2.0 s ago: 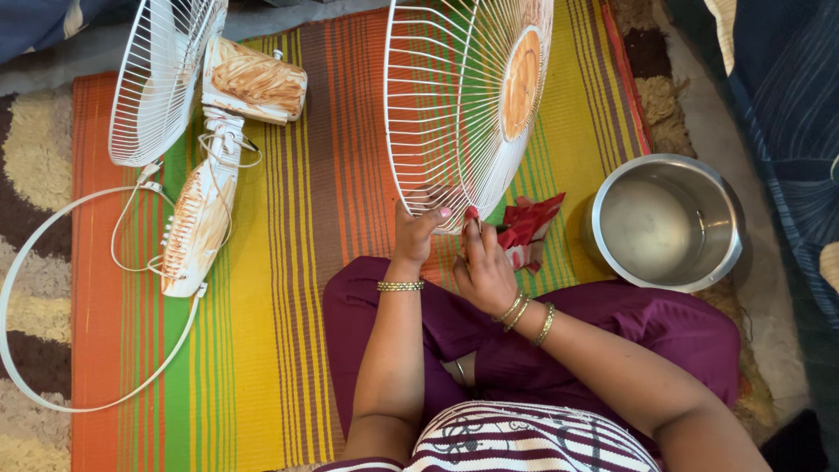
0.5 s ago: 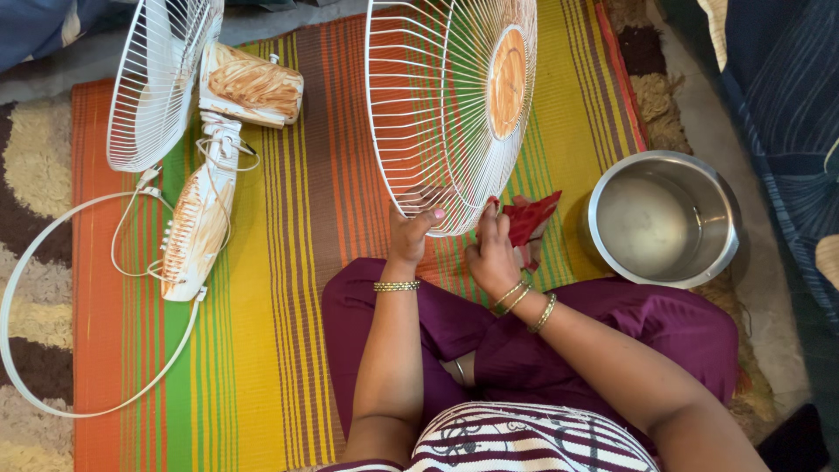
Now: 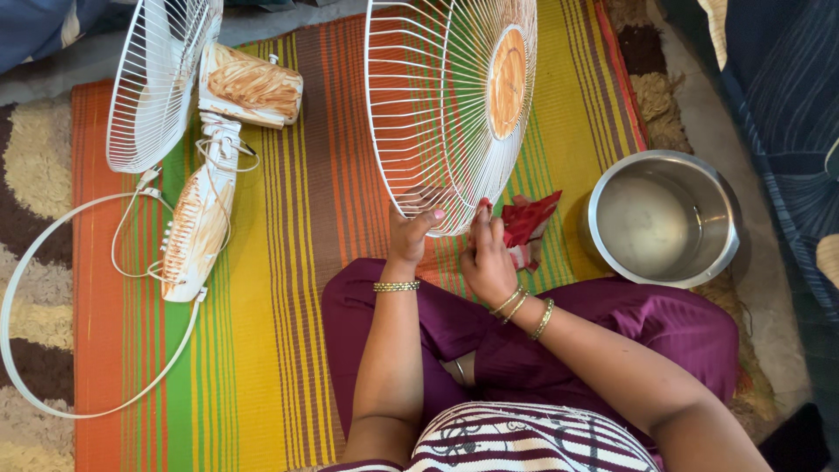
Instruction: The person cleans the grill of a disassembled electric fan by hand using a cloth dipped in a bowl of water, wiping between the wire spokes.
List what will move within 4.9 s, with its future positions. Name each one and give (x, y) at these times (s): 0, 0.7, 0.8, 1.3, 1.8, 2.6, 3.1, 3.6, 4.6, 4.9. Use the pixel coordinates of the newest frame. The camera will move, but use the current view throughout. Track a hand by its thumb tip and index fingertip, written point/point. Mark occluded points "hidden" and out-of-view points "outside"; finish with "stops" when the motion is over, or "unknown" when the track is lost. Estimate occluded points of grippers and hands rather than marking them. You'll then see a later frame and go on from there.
left hand: (439, 211)/(445, 195) (439, 212)/(445, 193) (439, 213)/(447, 193) (439, 213)/(447, 194) (436, 210)/(443, 192) (441, 210)/(435, 212) (443, 212)/(445, 203) (449, 213)/(451, 198) (459, 212)/(462, 183) (459, 212)/(463, 185)
right hand: (470, 249)/(485, 205) (476, 241)/(499, 197) (475, 241)/(499, 195) (468, 254)/(485, 210) (467, 256)/(483, 211) (464, 266)/(479, 218) (467, 258)/(484, 211) (472, 245)/(493, 193) (461, 263)/(484, 210) (460, 261)/(484, 209)

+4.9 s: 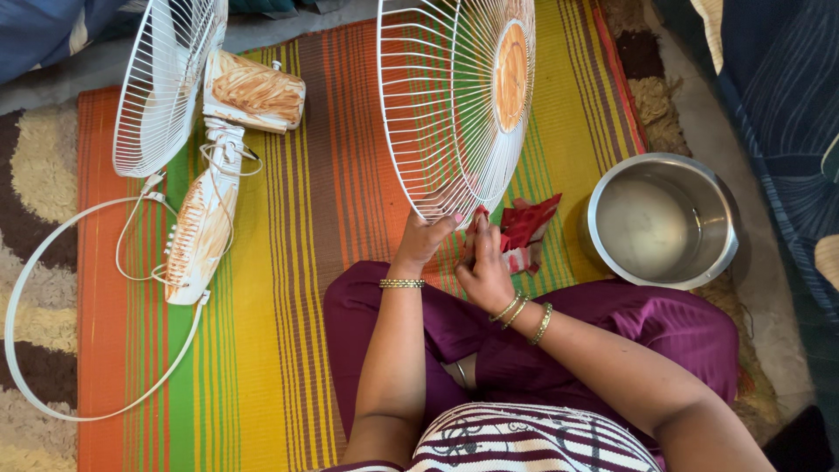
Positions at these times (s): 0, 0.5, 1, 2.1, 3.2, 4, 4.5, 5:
white wire fan grill with orange-stained hub: (460, 102) (465, 102) (474, 104) (487, 105) (480, 102) (479, 101) (493, 104) (495, 106)
small red cloth piece: (481, 211) (497, 187) (505, 192) (511, 193) (481, 216) (486, 206) (515, 175) (527, 158)
left hand: (461, 215)/(464, 188) (462, 217)/(469, 192) (465, 220)/(469, 197) (471, 224)/(473, 198) (467, 221)/(470, 193) (473, 221)/(477, 195) (480, 227)/(483, 203) (482, 233)/(486, 210)
right hand: (462, 264)/(485, 212) (483, 224)/(496, 188) (494, 201)/(499, 192) (498, 199)/(506, 193) (478, 239)/(485, 212) (477, 238)/(486, 208) (502, 206)/(513, 175) (516, 190)/(525, 158)

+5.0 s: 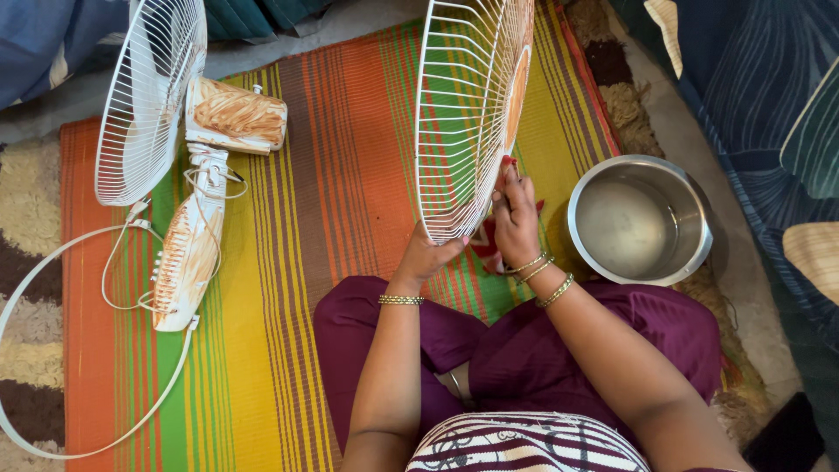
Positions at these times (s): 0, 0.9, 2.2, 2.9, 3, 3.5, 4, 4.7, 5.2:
white wire fan grill with orange-stained hub: (473, 115) (467, 114) (459, 114) (430, 116) (431, 117) (445, 115) (444, 115) (467, 117) (472, 119)
small red cloth piece: (507, 164) (501, 164) (495, 164) (464, 198) (464, 199) (453, 220) (445, 229) (488, 185) (508, 155)
left hand: (467, 239)/(470, 216) (458, 240)/(463, 217) (442, 242)/(450, 212) (428, 239)/(434, 233) (428, 239)/(435, 233) (427, 235)/(441, 222) (426, 235)/(436, 228) (436, 243)/(451, 221) (442, 248)/(454, 236)
right hand: (498, 195)/(505, 164) (495, 193)/(501, 164) (491, 195)/(493, 167) (464, 231)/(464, 201) (462, 233)/(463, 204) (459, 253)/(453, 224) (454, 261)/(446, 233) (486, 219)/(486, 187) (501, 191)/(504, 158)

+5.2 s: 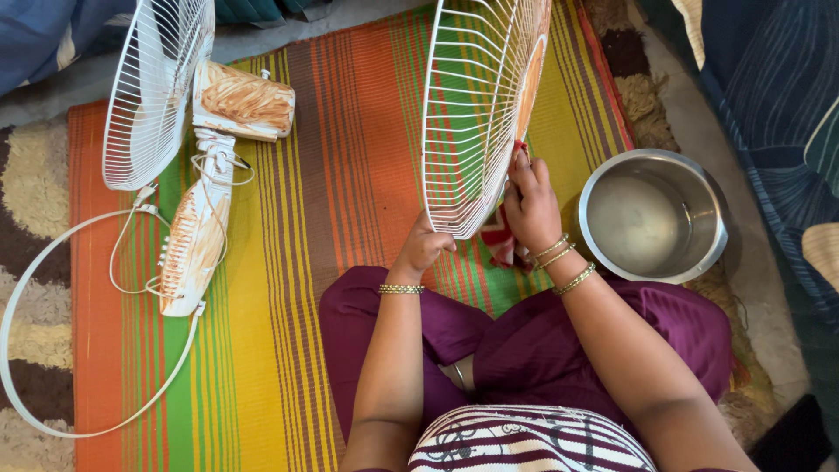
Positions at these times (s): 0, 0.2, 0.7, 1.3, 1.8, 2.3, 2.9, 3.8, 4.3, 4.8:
white wire fan grill with orange-stained hub: (484, 110) (486, 110) (493, 112) (486, 110) (492, 114) (507, 114) (486, 112) (482, 113) (477, 111) (466, 109)
small red cloth piece: (519, 148) (521, 148) (523, 154) (501, 179) (514, 171) (530, 160) (493, 191) (506, 168) (502, 165) (488, 178)
left hand: (449, 241)/(461, 229) (451, 242)/(463, 229) (448, 243)/(461, 233) (442, 240)/(455, 227) (448, 239)/(463, 228) (454, 244)/(466, 236) (443, 240)/(454, 222) (440, 240)/(452, 229) (436, 240)/(447, 224) (435, 240)/(445, 223)
right hand: (511, 184)/(515, 150) (510, 186)/(517, 152) (512, 192)/(516, 157) (497, 215)/(499, 182) (507, 207)/(511, 172) (518, 197)/(526, 159) (489, 226)/(491, 194) (500, 205)/(500, 169) (496, 204)/(498, 169) (484, 217)/(483, 186)

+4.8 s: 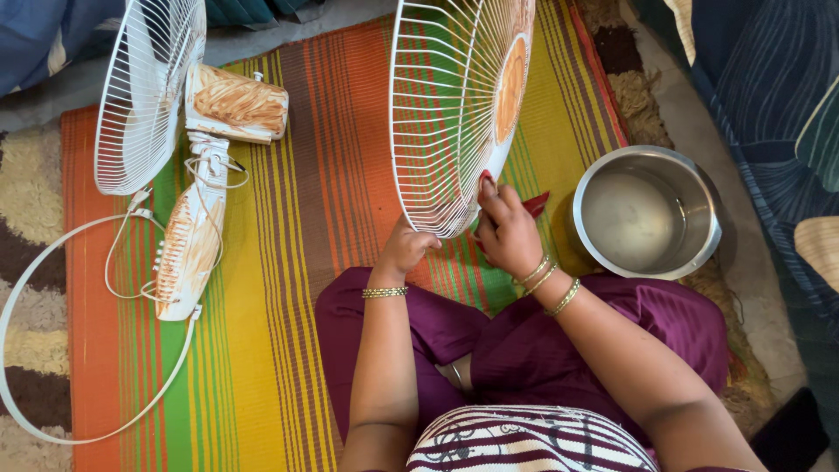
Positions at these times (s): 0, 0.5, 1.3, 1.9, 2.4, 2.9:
white wire fan grill with orange-stained hub: (463, 109) (453, 109) (454, 108) (452, 108) (445, 107) (420, 109)
small red cloth piece: (486, 177) (464, 207) (469, 204) (446, 238) (444, 236) (498, 198)
left hand: (436, 240)/(445, 222) (432, 236)/(444, 206) (434, 238)/(450, 213) (438, 231)/(451, 223) (430, 233)/(447, 211) (427, 229)/(445, 194)
right hand: (483, 216)/(482, 185) (468, 244)/(463, 212) (471, 242)/(468, 208) (451, 278)/(444, 241) (455, 266)/(452, 241) (511, 208)/(513, 197)

